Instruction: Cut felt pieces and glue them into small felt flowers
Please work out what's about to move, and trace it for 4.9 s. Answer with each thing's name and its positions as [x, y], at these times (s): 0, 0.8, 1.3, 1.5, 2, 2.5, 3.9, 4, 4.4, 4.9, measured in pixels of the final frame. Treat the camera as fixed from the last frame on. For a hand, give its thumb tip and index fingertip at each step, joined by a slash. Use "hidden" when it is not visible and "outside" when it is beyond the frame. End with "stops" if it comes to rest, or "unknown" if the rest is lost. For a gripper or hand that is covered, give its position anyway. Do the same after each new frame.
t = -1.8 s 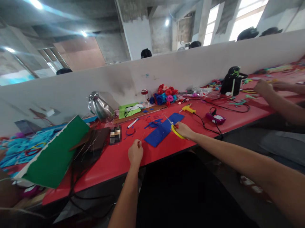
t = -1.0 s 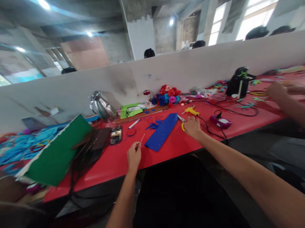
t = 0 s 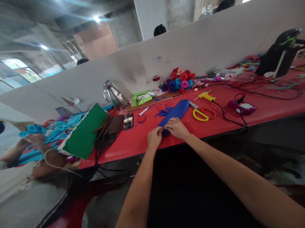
left hand: [161, 130]/[164, 129] [160, 129]/[164, 129] [159, 129]/[163, 129] [160, 129]/[163, 129] [160, 129]/[162, 129] [159, 129]/[162, 129] [161, 126]/[167, 126] [161, 125]/[165, 125] [164, 126]/[167, 125] [151, 122]/[153, 122]
right hand: [165, 127]/[164, 129] [166, 128]/[163, 130] [165, 128]/[162, 130] [165, 128]/[162, 129] [166, 128]/[162, 129] [165, 128]/[162, 129] [171, 124]/[170, 125] [172, 122]/[171, 124] [172, 122]/[173, 124] [168, 132]/[166, 128]

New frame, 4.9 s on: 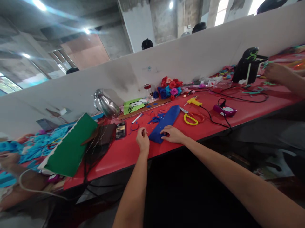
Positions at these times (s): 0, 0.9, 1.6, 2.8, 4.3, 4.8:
long blue felt strip: [165, 123] [161, 124] [161, 126] stops
left hand: [145, 130]/[146, 129] [141, 134]/[140, 131] [141, 137]/[145, 134] [142, 136]/[144, 135] [143, 134]/[143, 133] [143, 133]/[143, 134]
right hand: [161, 138]/[160, 135] [165, 129]/[163, 130] [164, 125]/[164, 125] unknown

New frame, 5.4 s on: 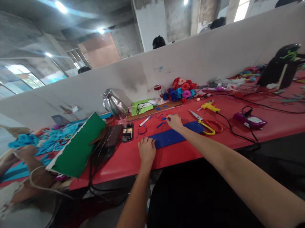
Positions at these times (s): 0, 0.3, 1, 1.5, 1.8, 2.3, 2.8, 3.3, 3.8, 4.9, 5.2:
small blue felt piece: hidden [171, 121] [167, 131] [166, 134] stops
left hand: [153, 140]/[154, 141] [153, 140]/[153, 140] [166, 130]/[162, 135] [168, 133]/[164, 138] [169, 134]/[166, 138] [169, 139]/[166, 130] [170, 136]/[169, 133] [170, 136]/[168, 134] [168, 134]/[168, 134] [171, 135]/[167, 135] [170, 134]/[167, 137]
right hand: [167, 120]/[166, 121] [170, 118]/[169, 120] [172, 128]/[171, 128] [170, 134]/[168, 132] [170, 134]/[169, 131] [172, 133]/[170, 131] [172, 134]/[170, 131] [172, 134]/[171, 131] [172, 134]/[171, 130] [173, 136]/[170, 131] [170, 134]/[170, 133]

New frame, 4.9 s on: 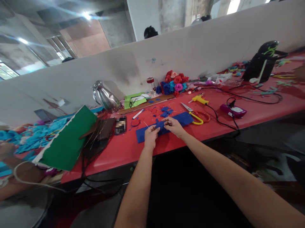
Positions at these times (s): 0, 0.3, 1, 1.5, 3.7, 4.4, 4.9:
thin wooden stick: [146, 125] [147, 125] [148, 125] [145, 127] hidden [157, 127] [162, 129]
small blue felt piece: [161, 126] [160, 126] [161, 126] [161, 127] [160, 131] [168, 134] [170, 138]
yellow hot glue gun: [199, 99] [199, 99] [199, 99] [199, 99] [198, 99] [216, 91] [236, 84]
left hand: [162, 126]/[159, 126] [161, 125]/[159, 128] [162, 125]/[159, 129] [160, 129]/[158, 127] [161, 129]/[160, 128] [165, 135]/[167, 133] [168, 138]/[169, 138]
right hand: [165, 127]/[162, 122] [162, 125]/[162, 124] [162, 125]/[163, 127] [163, 126]/[163, 125] [199, 108]/[197, 105] unknown

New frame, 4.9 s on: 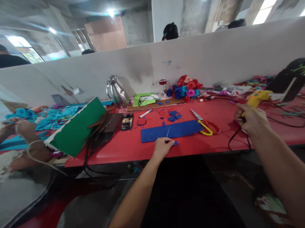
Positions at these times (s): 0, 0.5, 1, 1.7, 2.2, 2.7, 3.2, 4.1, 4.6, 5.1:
thin wooden stick: [168, 132] [168, 133] [175, 147] [178, 151] [177, 154] stops
yellow hot glue gun: [257, 99] [236, 116] [210, 138] [196, 144] [194, 145] [189, 147] [189, 147] [193, 148] [213, 113] [211, 115]
left hand: [173, 143]/[174, 143] [171, 144]/[173, 143] [168, 148]/[171, 146] [171, 148]/[171, 145] stops

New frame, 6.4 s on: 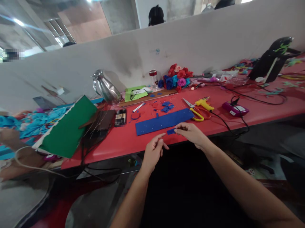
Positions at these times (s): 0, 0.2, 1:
thin wooden stick: [165, 134] [165, 138] [167, 142]
small blue felt piece: [171, 132] [171, 133] [171, 138]
left hand: [163, 138]/[165, 133] [165, 139]/[165, 133] [168, 143]/[170, 140]

